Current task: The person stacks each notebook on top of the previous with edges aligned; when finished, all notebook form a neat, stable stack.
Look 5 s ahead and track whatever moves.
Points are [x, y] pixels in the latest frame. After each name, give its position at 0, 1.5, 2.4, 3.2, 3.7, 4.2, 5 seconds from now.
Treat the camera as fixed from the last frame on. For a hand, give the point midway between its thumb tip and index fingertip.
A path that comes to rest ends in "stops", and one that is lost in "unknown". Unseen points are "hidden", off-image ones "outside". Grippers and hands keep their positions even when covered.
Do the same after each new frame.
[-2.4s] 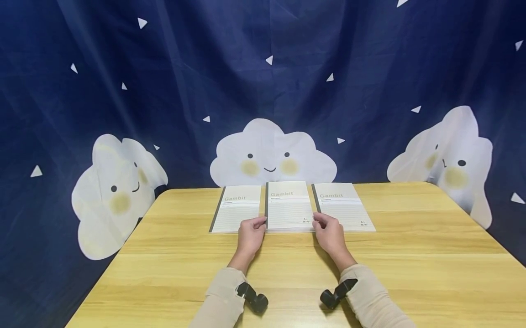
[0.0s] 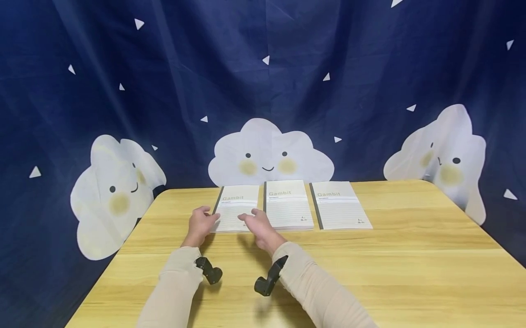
white Gambol notebook with dark spine: [236, 208] [231, 212] [227, 213] [231, 212] [241, 208] [261, 203] [285, 200]
left hand: [211, 213] [205, 218] [201, 218] [205, 223] [216, 223] [236, 218] [260, 214]
right hand: [244, 214] [243, 216] [241, 224] [249, 217] [260, 214] [282, 212] [306, 209]

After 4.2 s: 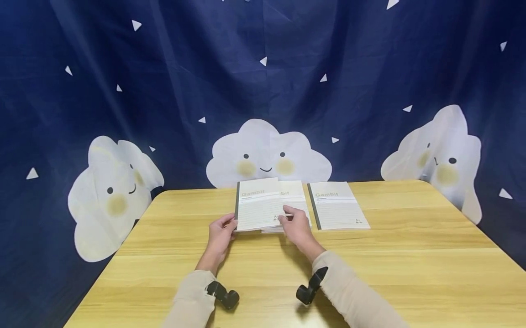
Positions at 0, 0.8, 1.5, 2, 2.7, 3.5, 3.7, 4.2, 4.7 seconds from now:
white Gambol notebook with dark spine: [259, 203] [283, 200] stops
left hand: [235, 219] [258, 214] [263, 216] [262, 215] [262, 216] [261, 216] [263, 217] [270, 207] [298, 203]
right hand: [280, 212] [304, 209] [306, 211] [306, 213] [305, 222] [304, 216] [305, 219] [317, 208] [341, 205]

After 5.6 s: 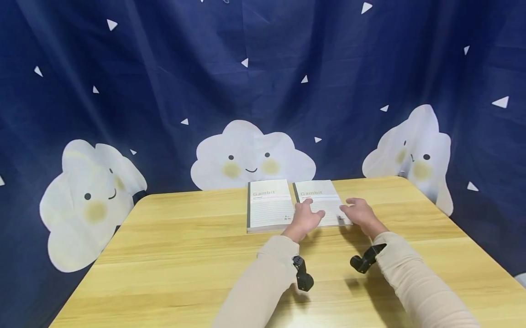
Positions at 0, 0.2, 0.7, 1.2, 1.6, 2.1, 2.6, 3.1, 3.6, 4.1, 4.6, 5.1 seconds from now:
white Gambol notebook with dark spine: [321, 202] [321, 202] [322, 203] [324, 202] [325, 201] [324, 201] [324, 200] [320, 198] [310, 193] [293, 192] [277, 197] [270, 200]
left hand: [317, 206] [316, 207] [313, 205] [308, 204] [308, 205] [307, 207] [304, 206] [300, 205] [289, 204] [270, 205] [254, 209] [247, 212]
right hand: [344, 205] [344, 206] [346, 206] [347, 210] [349, 210] [349, 211] [348, 209] [345, 208] [336, 204] [318, 203] [300, 205] [292, 207]

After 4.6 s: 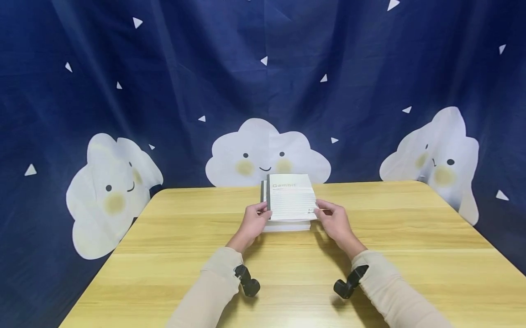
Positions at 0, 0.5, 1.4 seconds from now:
right hand: [315, 206] [306, 208] [305, 211]

